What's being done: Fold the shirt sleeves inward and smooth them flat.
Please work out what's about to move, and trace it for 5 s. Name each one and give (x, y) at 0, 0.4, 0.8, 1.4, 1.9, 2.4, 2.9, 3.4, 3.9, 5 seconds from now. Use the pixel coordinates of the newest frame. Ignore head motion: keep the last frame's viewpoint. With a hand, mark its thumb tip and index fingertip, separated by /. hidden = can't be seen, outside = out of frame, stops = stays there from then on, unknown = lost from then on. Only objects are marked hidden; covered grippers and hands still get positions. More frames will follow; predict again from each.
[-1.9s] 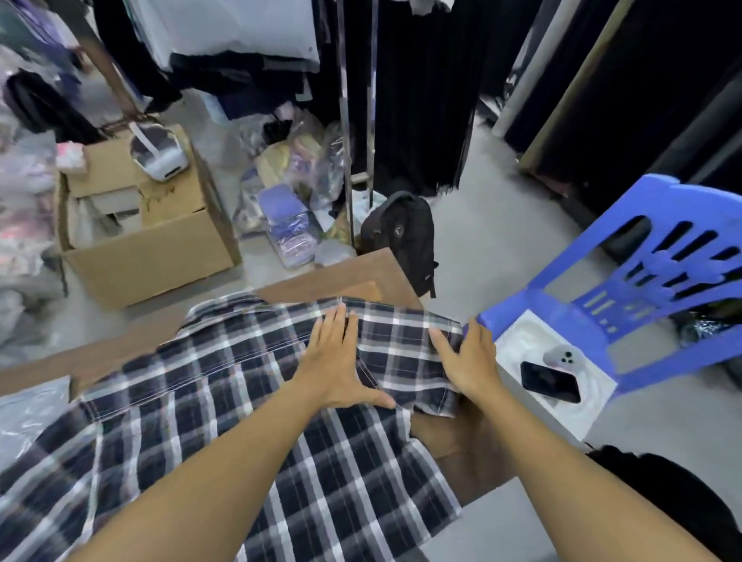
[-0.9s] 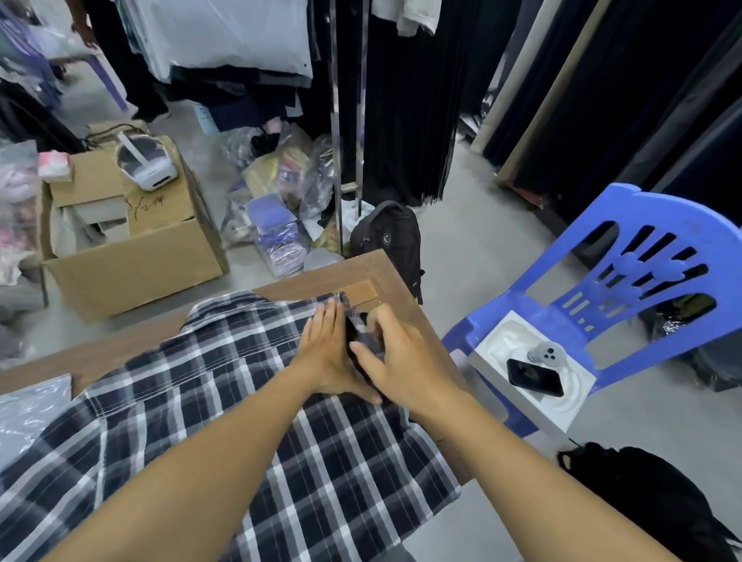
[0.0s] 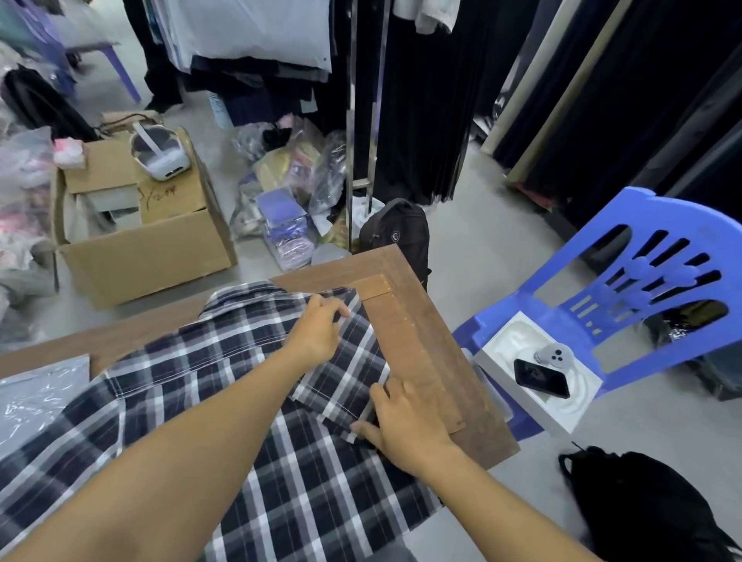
dark plaid short-sleeved shirt: (261, 446) (254, 430) (277, 451) (239, 451) (209, 466) (266, 437) (266, 459) (265, 463) (248, 451) (261, 450)
left hand: (336, 323)/(348, 316) (372, 343)/(357, 303) (315, 328)/(318, 301) outside outside (226, 444)/(228, 448) (122, 546)/(112, 530) outside (101, 544)/(95, 555) (135, 498)/(126, 445)
right hand: (351, 417)/(376, 397) (343, 436)/(372, 413) (323, 383)/(341, 370) (108, 394)/(71, 387) (105, 386)/(89, 392) (176, 357)/(162, 367) (128, 359)/(128, 356) (141, 356)/(134, 358) (99, 357)/(115, 359) (208, 428)/(219, 402)

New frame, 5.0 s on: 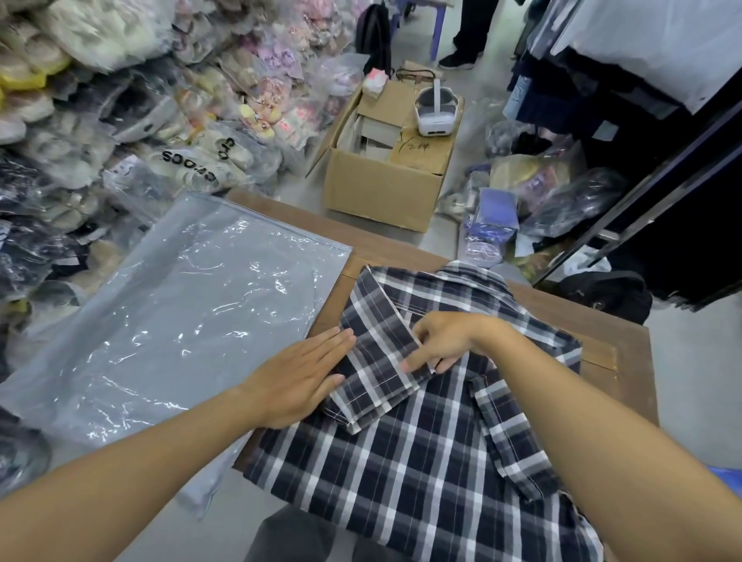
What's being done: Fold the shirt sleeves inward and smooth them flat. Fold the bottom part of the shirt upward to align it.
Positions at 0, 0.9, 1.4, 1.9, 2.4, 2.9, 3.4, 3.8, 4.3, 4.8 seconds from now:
dark plaid short-sleeved shirt: (435, 417) (433, 423) (440, 416) (488, 309) (512, 265) (473, 339) (469, 338) (462, 341) (459, 371) (452, 372)
left hand: (343, 374)/(353, 333) (380, 308)/(370, 287) (374, 279)/(370, 271) (432, 133)/(427, 116) (455, 113)/(460, 101) (382, 296)/(378, 293) (376, 279)/(380, 283) (364, 297)/(371, 304) (353, 333)/(349, 336) (389, 227)/(369, 241)
right hand: (405, 365)/(416, 350) (528, 317)/(536, 326) (578, 358)/(571, 360) (670, 215)/(669, 216) outside/(700, 177) (583, 361)/(580, 367) (586, 350)/(583, 345) (560, 383)/(560, 385) (549, 429)/(566, 452) (604, 305)/(596, 330)

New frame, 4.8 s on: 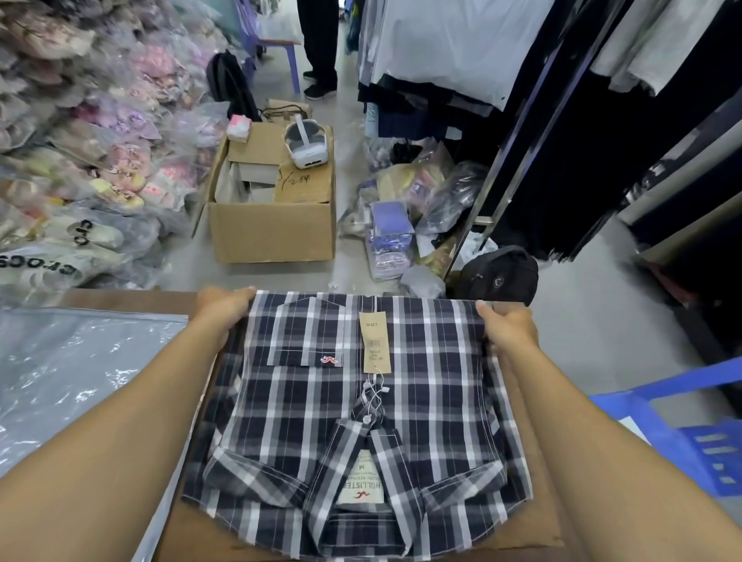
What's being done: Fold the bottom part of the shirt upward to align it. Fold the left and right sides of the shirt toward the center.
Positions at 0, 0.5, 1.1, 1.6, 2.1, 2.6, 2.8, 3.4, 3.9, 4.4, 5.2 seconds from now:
dark plaid short-sleeved shirt: (363, 411) (369, 404) (367, 410) (366, 415) (316, 424) (292, 409) (288, 409) (288, 412) (282, 412) (291, 414) (305, 417)
left hand: (258, 285)/(243, 304) (337, 318)/(315, 286) (379, 435)/(385, 346) (360, 457)/(383, 350) (326, 450)/(324, 339) (215, 330)/(236, 355) (230, 343)/(234, 355) (343, 434)/(328, 364) (351, 518)/(353, 411) (282, 455)/(279, 381) (301, 467)/(290, 401)
right hand: (476, 298)/(479, 321) (452, 301)/(477, 295) (459, 354)/(501, 346) (469, 413)/(480, 385) (311, 382)/(342, 317) (213, 414)/(242, 349) (188, 424)/(225, 371) (330, 328)/(334, 303) (299, 326)/(305, 297) (288, 334)/(298, 299) (329, 352)/(348, 337)

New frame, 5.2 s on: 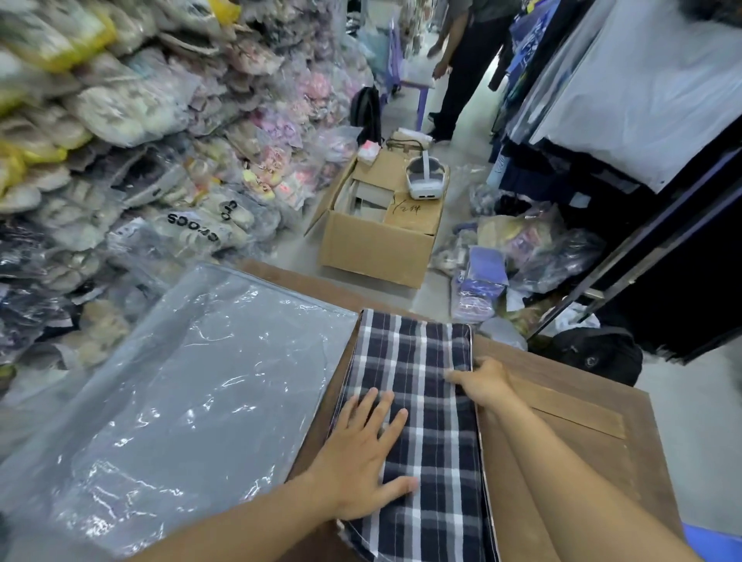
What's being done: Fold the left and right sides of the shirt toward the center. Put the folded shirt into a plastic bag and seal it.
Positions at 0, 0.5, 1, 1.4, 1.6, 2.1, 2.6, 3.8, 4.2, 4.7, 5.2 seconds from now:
dark plaid short-sleeved shirt: (417, 429) (437, 443) (552, 496) (543, 513) (543, 511) (534, 500) (479, 474) (453, 453) (456, 455) (445, 460) (439, 458)
clear plastic zip bag: (191, 400) (186, 386) (241, 336) (242, 345) (250, 340) (255, 345) (261, 350) (260, 358) (255, 355) (259, 349) (251, 345)
left hand: (419, 474)/(411, 409) (340, 343)/(307, 325) (336, 400)/(304, 408) (350, 413)/(324, 404) (345, 416)/(333, 404) (345, 384)/(346, 383) (346, 368)/(349, 379) (345, 368)/(348, 368) (351, 366)/(358, 367) (365, 409)/(365, 395) (373, 393)/(373, 384)
right hand: (447, 377)/(464, 368) (487, 393)/(501, 374) (532, 427)/(513, 401) (483, 412)/(446, 394) (477, 420)/(447, 405) (450, 420)/(435, 424) (388, 424)/(383, 416) (367, 383)/(367, 379) (347, 397)/(345, 385) (461, 389)/(454, 388) (555, 418)/(586, 439)

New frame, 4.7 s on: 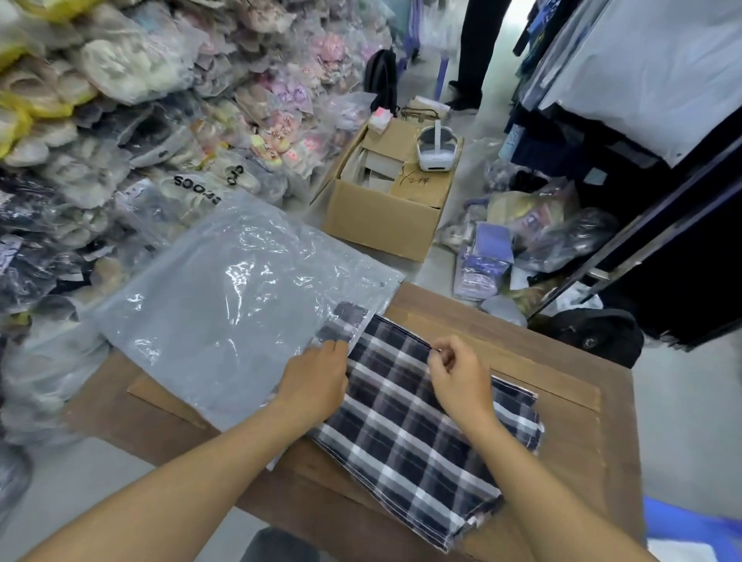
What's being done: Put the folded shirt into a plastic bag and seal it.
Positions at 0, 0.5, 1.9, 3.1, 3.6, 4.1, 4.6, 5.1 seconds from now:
dark plaid short-sleeved shirt: (412, 417) (410, 417) (280, 328) (312, 359) (318, 354) (361, 340) (381, 342) (381, 355)
clear plastic zip bag: (249, 307) (245, 311) (270, 326) (306, 363) (314, 352) (356, 339) (383, 337) (379, 360)
left hand: (339, 365)/(342, 353) (348, 351)/(350, 343) (368, 351)/(381, 336) (473, 288)/(475, 292) (480, 284)/(469, 295) (493, 252)/(491, 262) (516, 257)/(514, 269) (416, 304)/(400, 281)
right hand: (435, 352)/(427, 351) (524, 385)/(558, 409) (358, 353)/(361, 343) (472, 306)/(469, 317) (471, 308)/(465, 325) (447, 405)/(460, 413) (457, 507)/(457, 503) (491, 390)/(503, 397)

